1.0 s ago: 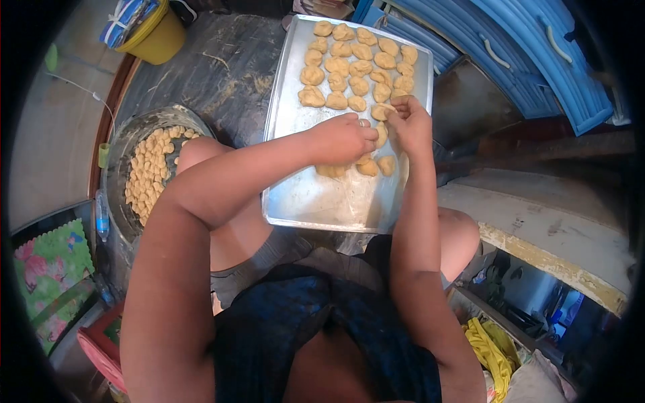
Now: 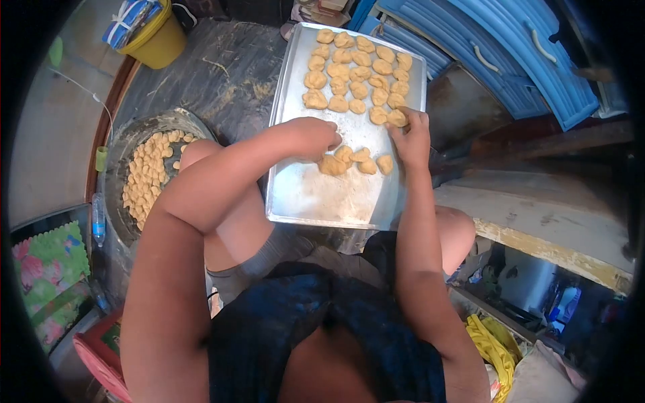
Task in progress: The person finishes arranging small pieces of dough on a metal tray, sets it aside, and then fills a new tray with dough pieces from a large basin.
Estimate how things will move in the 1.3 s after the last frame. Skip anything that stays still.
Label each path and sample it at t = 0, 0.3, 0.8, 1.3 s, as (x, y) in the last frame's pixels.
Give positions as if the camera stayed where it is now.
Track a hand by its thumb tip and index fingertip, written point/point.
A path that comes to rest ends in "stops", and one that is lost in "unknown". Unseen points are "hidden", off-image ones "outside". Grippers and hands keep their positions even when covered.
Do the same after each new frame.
oval dough piece: (397, 118) (406, 128) (397, 114) (397, 102)
left hand: (317, 160)/(328, 148) (340, 146)/(348, 125) (338, 128)/(342, 116) (321, 112)/(320, 102)
right hand: (393, 124)/(406, 111) (411, 131)/(411, 120) (398, 121)/(399, 117) (393, 98)/(409, 88)

